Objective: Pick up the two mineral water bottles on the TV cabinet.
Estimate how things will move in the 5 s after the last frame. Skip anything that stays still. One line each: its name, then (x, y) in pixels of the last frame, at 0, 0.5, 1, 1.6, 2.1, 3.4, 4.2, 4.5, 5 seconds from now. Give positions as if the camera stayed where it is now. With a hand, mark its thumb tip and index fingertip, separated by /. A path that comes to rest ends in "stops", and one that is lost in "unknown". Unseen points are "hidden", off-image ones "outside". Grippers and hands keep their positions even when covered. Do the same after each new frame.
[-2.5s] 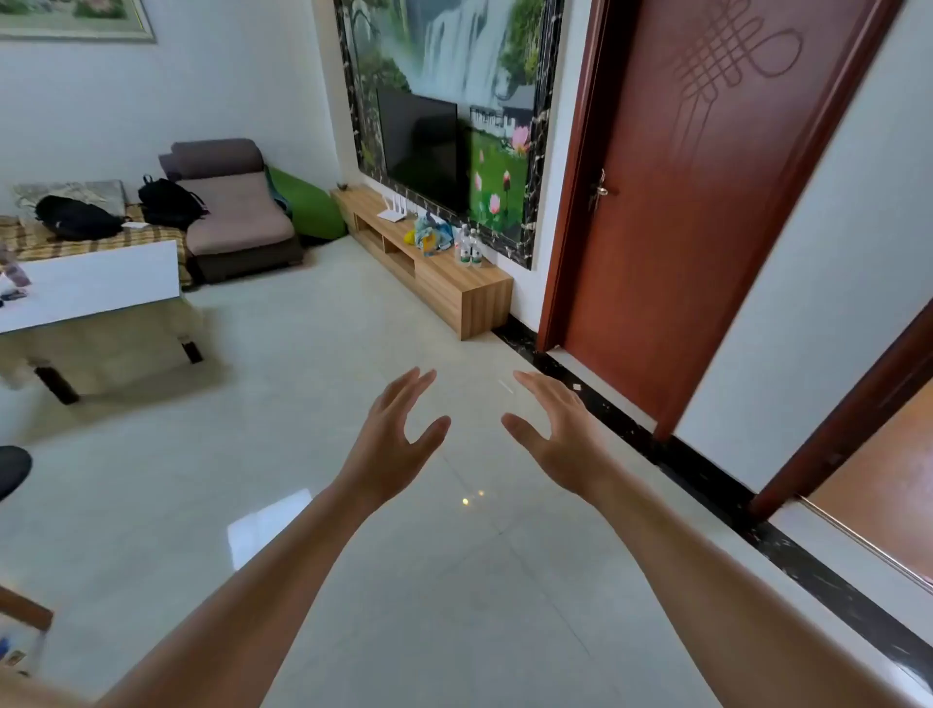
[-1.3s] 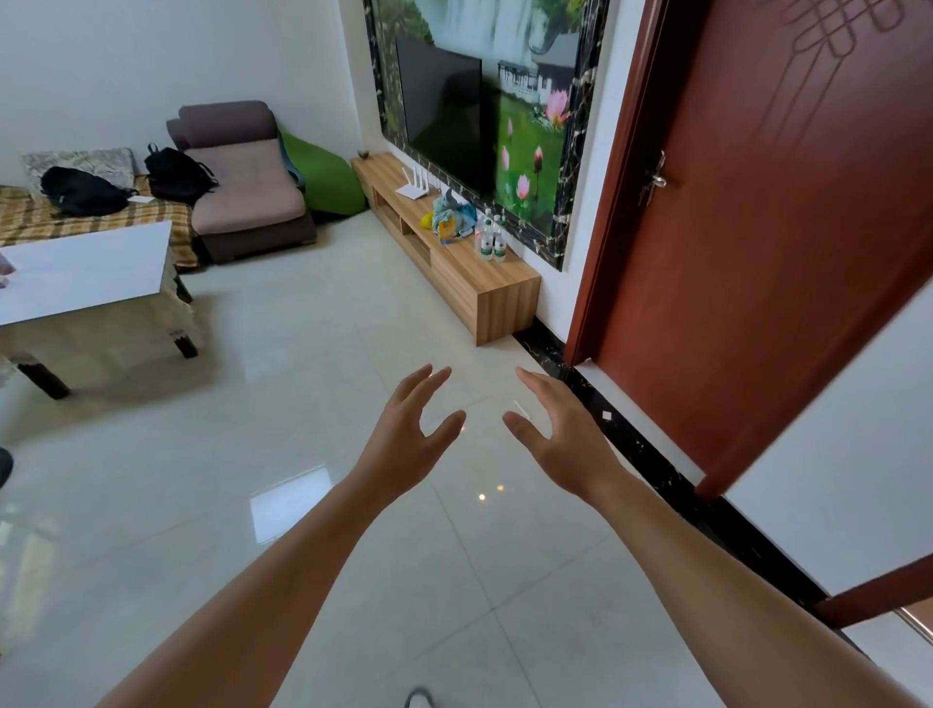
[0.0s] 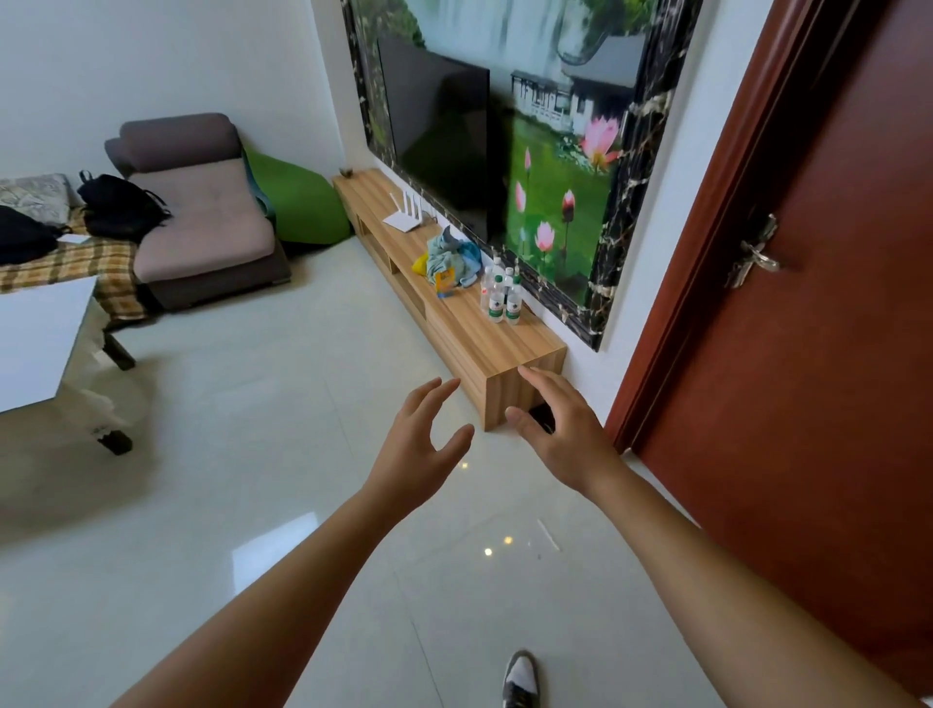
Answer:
clear bottle with red label and white cap: (487, 289) (487, 289) (487, 289) (487, 289) (487, 289) (487, 289) (489, 290) (483, 286) (466, 230)
green-capped bottle with green and white label: (496, 301) (496, 301) (496, 301) (496, 301) (496, 301) (496, 301) (495, 301) (493, 297) (489, 240)
left hand: (470, 426)/(456, 377) (472, 313)/(459, 282) (420, 239)/(411, 220) (417, 205)/(412, 192) (455, 192)/(453, 181) (479, 231)/(489, 226) (484, 275)/(493, 272) (477, 271)/(485, 269) (462, 214)/(467, 210)
right hand: (508, 406)/(520, 366) (505, 302)/(509, 281) (448, 235)/(457, 227) (439, 210)/(447, 205) (479, 203)/(485, 199) (489, 235)/(505, 235) (493, 284)/(502, 280) (489, 278)/(498, 276) (484, 214)/(492, 214)

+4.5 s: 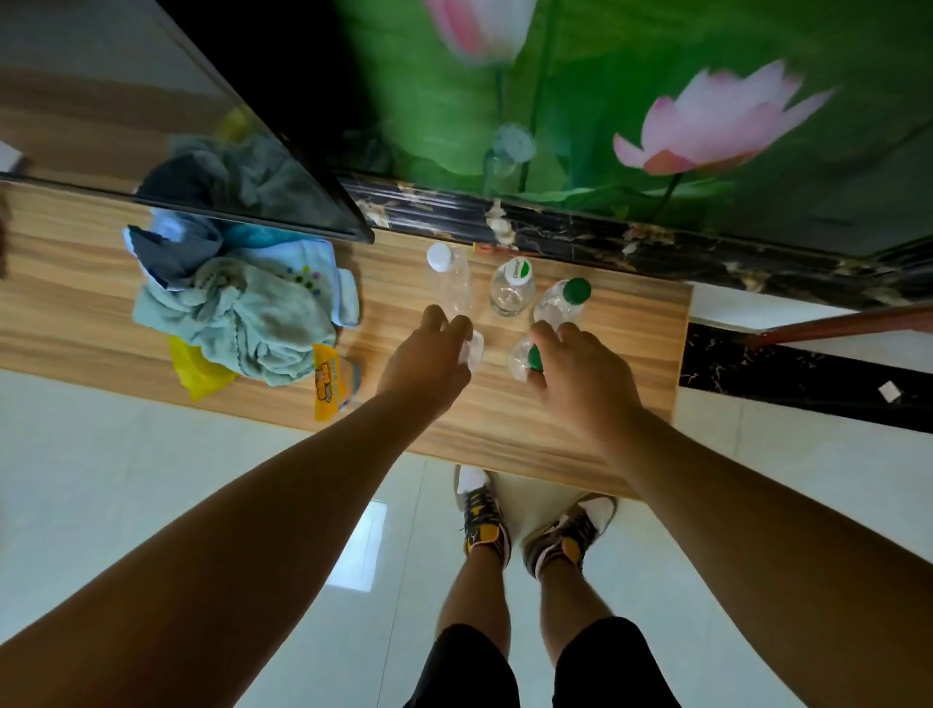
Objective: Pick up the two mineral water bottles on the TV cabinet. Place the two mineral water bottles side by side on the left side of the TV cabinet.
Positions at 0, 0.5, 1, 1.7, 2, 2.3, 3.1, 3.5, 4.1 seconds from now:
clear bottle with red label and white cap: (469, 350) (413, 414) (252, 595) outside outside outside outside outside outside
green-capped bottle with green and white label: (526, 361) (575, 387) (456, 497) outside outside outside outside outside outside
left hand: (460, 366)/(462, 333) (409, 484)/(380, 413) outside unknown
right hand: (529, 373)/(536, 336) (610, 436)/(603, 350) (415, 685)/(418, 547) outside unknown

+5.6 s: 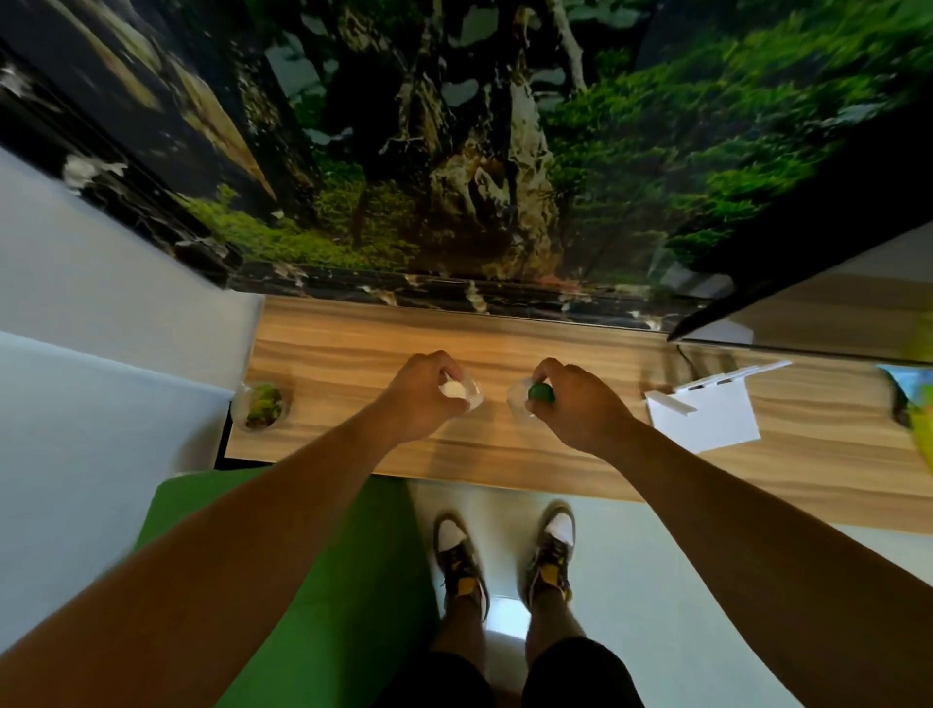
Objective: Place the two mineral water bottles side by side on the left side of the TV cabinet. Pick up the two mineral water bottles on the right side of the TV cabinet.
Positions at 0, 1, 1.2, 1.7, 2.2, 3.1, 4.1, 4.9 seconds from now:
clear bottle with red label and white cap: (462, 393) (491, 385) (493, 386) (490, 388) (493, 390) (496, 357) stops
green-capped bottle with green and white label: (529, 396) (526, 373) (526, 381) (524, 381) (531, 382) (523, 358) stops
left hand: (466, 405)/(458, 382) (487, 425)/(491, 405) (488, 439)/(494, 423) (479, 452)/(492, 435) (486, 451)/(487, 396) (495, 414)/(492, 354) (509, 412)/(498, 365) (728, 523)/(737, 442)
right hand: (529, 399)/(537, 384) (544, 430)/(535, 405) (542, 444)/(529, 425) (537, 459)/(525, 435) (523, 448)/(532, 395) (517, 414)/(522, 359) (576, 417)/(588, 383) (850, 547)/(867, 506)

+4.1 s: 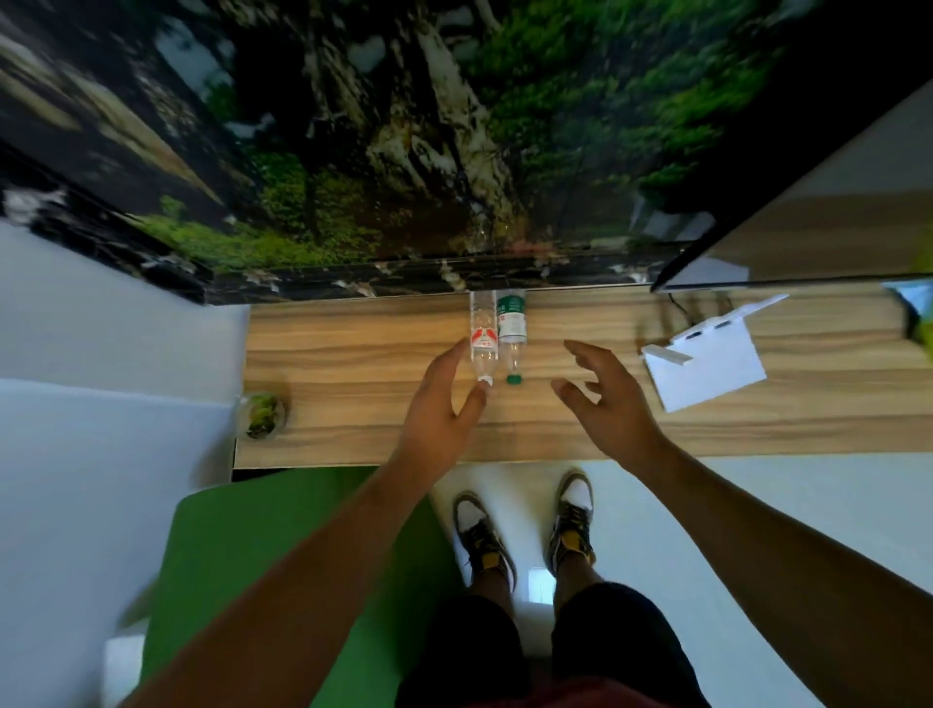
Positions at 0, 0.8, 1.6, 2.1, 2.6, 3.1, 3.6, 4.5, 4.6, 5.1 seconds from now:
left hand: (483, 385)/(468, 339) (678, 467)/(684, 380) outside outside outside outside outside outside outside outside
right hand: (555, 381)/(564, 345) (821, 475)/(838, 430) outside outside unknown

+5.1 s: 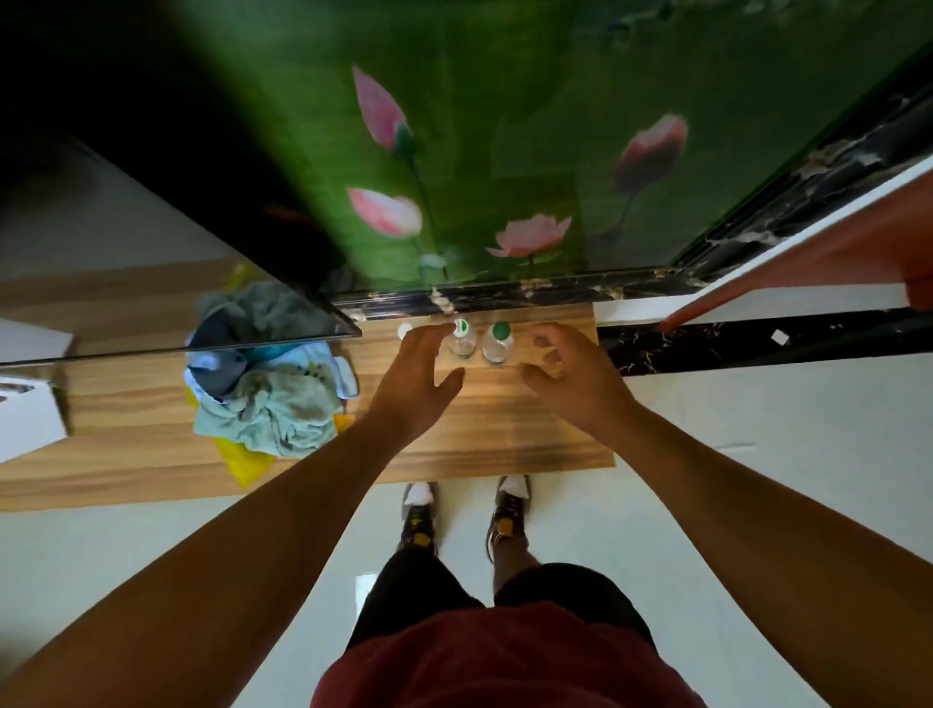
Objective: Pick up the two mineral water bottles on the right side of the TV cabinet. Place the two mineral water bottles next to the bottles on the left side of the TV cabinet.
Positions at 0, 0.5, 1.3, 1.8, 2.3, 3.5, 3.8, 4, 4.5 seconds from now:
bottle with dark green label and white-green cap: (462, 339) (466, 335) (472, 360) (431, 399) (218, 535) outside outside outside outside
green-capped bottle with green and white label: (497, 343) (496, 342) (509, 354) (497, 382) (332, 464) outside outside outside outside
left hand: (459, 374)/(453, 329) (474, 348)/(468, 311) (471, 365)/(471, 347) (423, 420)/(418, 388) (180, 595)/(155, 562) outside outside outside outside
right hand: (520, 365)/(526, 331) (493, 344)/(497, 313) (507, 354)/(513, 335) (490, 396)/(491, 371) (294, 514)/(284, 482) outside outside outside outside

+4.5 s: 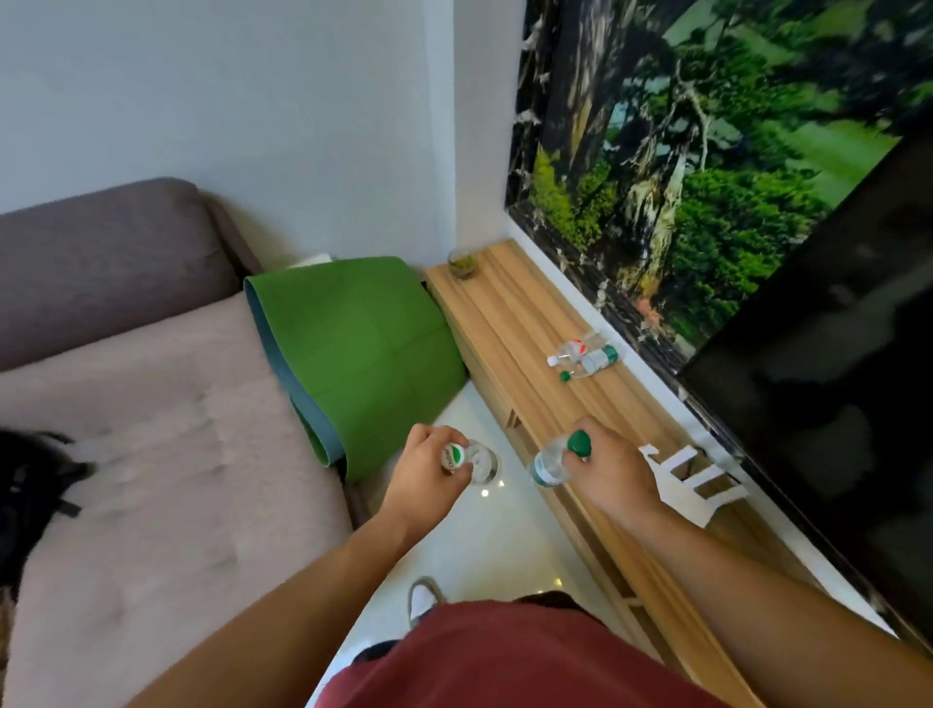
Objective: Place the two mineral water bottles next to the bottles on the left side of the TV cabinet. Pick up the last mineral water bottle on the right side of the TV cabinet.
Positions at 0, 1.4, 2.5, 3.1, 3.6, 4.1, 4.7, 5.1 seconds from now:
bottle with dark green label and white-green cap: (471, 461) (568, 306) (589, 337) stops
green-capped bottle with green and white label: (557, 458) (593, 336) (607, 368) stops
left hand: (467, 465)/(468, 445) (552, 308)/(563, 303) (555, 349)/(569, 346) (556, 366)/(574, 360) (564, 360)/(584, 348) (582, 318)/(604, 303) (587, 223)/(613, 203) (637, 247)/(674, 231)
right hand: (566, 453)/(572, 437) (593, 333)/(596, 329) (577, 398)/(582, 381) (570, 403)/(579, 391) (575, 384)/(591, 378) (608, 328)/(616, 334) (635, 243)/(653, 241) (670, 282)/(692, 282)

